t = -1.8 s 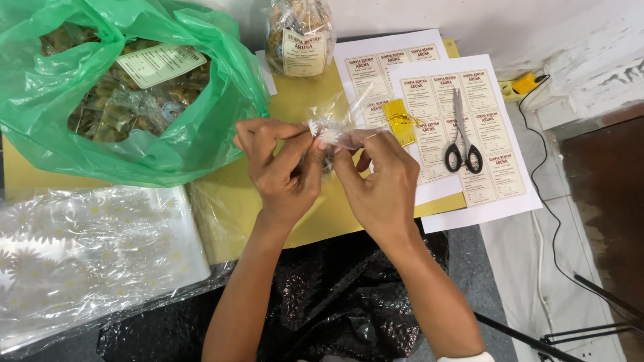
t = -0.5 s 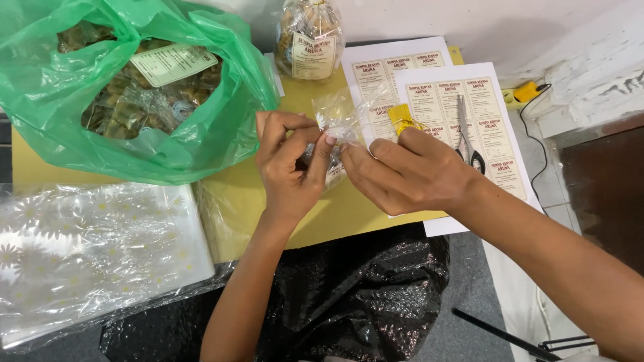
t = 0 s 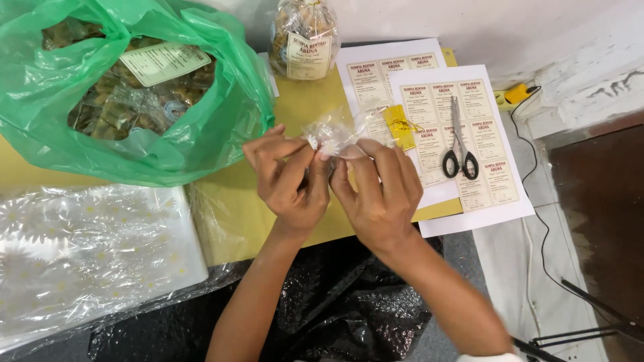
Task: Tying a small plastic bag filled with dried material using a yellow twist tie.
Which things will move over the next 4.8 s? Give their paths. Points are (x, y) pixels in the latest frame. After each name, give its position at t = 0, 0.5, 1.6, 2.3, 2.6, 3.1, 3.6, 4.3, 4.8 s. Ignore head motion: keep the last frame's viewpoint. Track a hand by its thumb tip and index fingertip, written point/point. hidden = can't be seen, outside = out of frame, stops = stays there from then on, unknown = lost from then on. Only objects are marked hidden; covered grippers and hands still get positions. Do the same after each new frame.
small clear daisy-print snack bag with label and yellow twist tie: (330, 156) (332, 160) (331, 159) (341, 162) (333, 165) (336, 154) (330, 164) (333, 161) (338, 164)
left hand: (324, 146)/(321, 154) (326, 144)/(324, 151) (331, 144)/(324, 141) (334, 157)/(332, 144) (330, 156)/(326, 141) (336, 137)/(337, 117) (316, 150)/(313, 134) (328, 141)/(330, 129) (317, 151)/(334, 142)
right hand: (340, 154)/(347, 150) (350, 160)/(355, 158) (365, 144)/(355, 150) (344, 157)/(343, 167) (358, 164)/(366, 156) (352, 149)/(354, 148) (359, 159)/(362, 157) (350, 149)/(361, 140) (358, 164)/(355, 168)

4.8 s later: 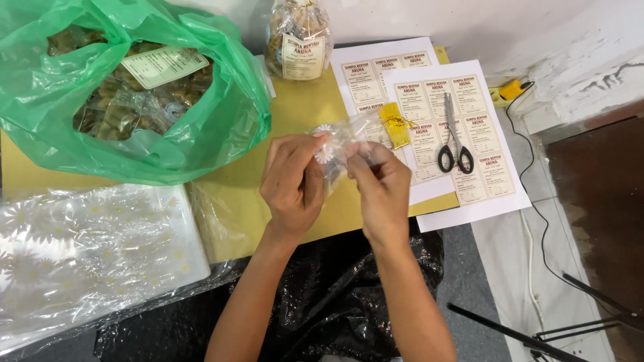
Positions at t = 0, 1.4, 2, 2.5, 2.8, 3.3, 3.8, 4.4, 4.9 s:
small clear daisy-print snack bag with label and yellow twist tie: (332, 159) (333, 159) (335, 161) (333, 159) (335, 160) (337, 157) (336, 159) (342, 173) (342, 173)
left hand: (311, 147)/(327, 137) (319, 133)/(324, 132) (317, 142)/(326, 143) (316, 141)/(326, 140) (317, 142)/(325, 142) (315, 142)/(322, 143) (321, 144)/(325, 139) (337, 155)/(359, 160) (325, 161)/(312, 127)
right hand: (352, 160)/(349, 163) (362, 141)/(355, 143) (353, 159)/(355, 149) (352, 157)/(350, 154) (350, 158)/(352, 158) (370, 152)/(369, 156) (354, 149)/(355, 147) (393, 144)/(405, 122) (375, 162)/(380, 166)

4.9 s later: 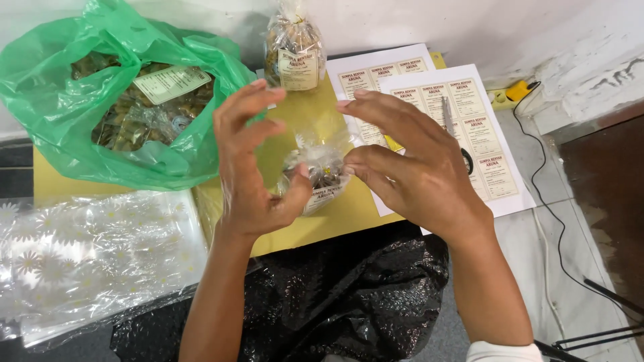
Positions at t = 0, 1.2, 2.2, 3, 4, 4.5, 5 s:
small clear daisy-print snack bag with label and yellow twist tie: (319, 176) (323, 180) (327, 185) (320, 183) (319, 191) (324, 187) (320, 167)
left hand: (300, 161)/(281, 129) (332, 215)/(304, 155) (333, 209)/(314, 165) (319, 212)/(301, 168) (327, 233)/(301, 182) (290, 194)/(294, 166) (290, 165)/(278, 146)
right hand: (346, 160)/(352, 164) (362, 193)/(374, 123) (342, 212)/(336, 170) (329, 212)/(324, 163) (350, 202)/(339, 174) (340, 218)/(347, 174) (355, 146)/(341, 137)

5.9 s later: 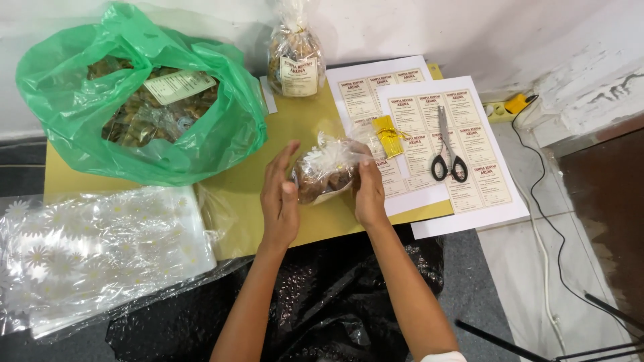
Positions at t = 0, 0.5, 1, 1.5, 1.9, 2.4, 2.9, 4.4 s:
left hand: (287, 183)/(293, 144) (335, 221)/(293, 173) (329, 231)/(325, 205) (318, 201)/(289, 159) (317, 206)/(296, 170) (329, 207)/(303, 166) (307, 204)/(300, 166) (272, 210)/(280, 156)
right hand: (366, 160)/(342, 154) (352, 157)/(338, 134) (334, 198)/(364, 162) (317, 201)/(338, 131) (337, 198)/(340, 159) (338, 192)/(340, 150) (345, 194)/(336, 143) (345, 205)/(355, 165)

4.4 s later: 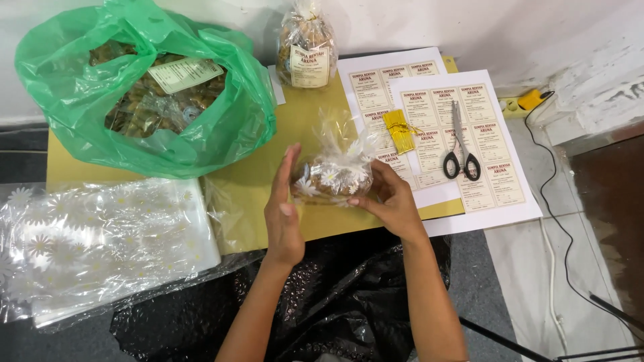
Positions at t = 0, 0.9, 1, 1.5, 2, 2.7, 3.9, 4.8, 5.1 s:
small clear daisy-print snack bag with label and yellow twist tie: (334, 176) (316, 180) (317, 178) (326, 175) (323, 160) (318, 162) (324, 158) (330, 157) (332, 158)
left hand: (282, 209)/(290, 151) (308, 194)/(281, 146) (310, 194)/(289, 149) (296, 190)/(302, 149) (302, 162)/(289, 146) (322, 171)/(288, 140) (310, 166)/(294, 136) (316, 153)/(307, 136) (335, 171)/(303, 117)
right hand: (354, 203)/(365, 162) (342, 202)/(351, 161) (342, 204)/(352, 158) (347, 192)/(345, 156) (349, 155)/(345, 133) (375, 279)/(380, 266) (350, 195)/(371, 128) (367, 156)/(346, 143) (357, 161)/(349, 131)

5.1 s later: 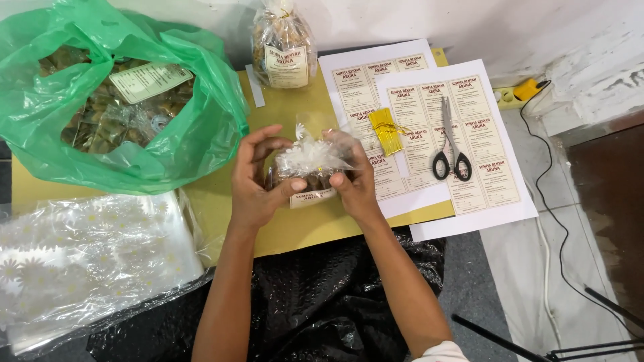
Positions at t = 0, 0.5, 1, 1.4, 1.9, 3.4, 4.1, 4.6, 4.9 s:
small clear daisy-print snack bag with label and yellow twist tie: (307, 172) (304, 174) (305, 173) (305, 171) (297, 173) (293, 154) (304, 85) (292, 79) (314, 77)
left hand: (309, 186)/(274, 128) (300, 186)/(287, 130) (304, 179)/(302, 149) (303, 173)/(293, 127) (297, 176)/(276, 132) (264, 179)/(256, 152) (275, 115)/(261, 88) (267, 107)/(253, 81) (249, 102)/(259, 80)
right hand: (332, 176)/(325, 141) (331, 175)/(321, 152) (335, 172)/(325, 153) (335, 166)/(321, 145) (317, 171)/(319, 135) (330, 149)/(327, 125) (331, 97)/(344, 68) (309, 97)/(326, 63) (328, 94)/(351, 60)

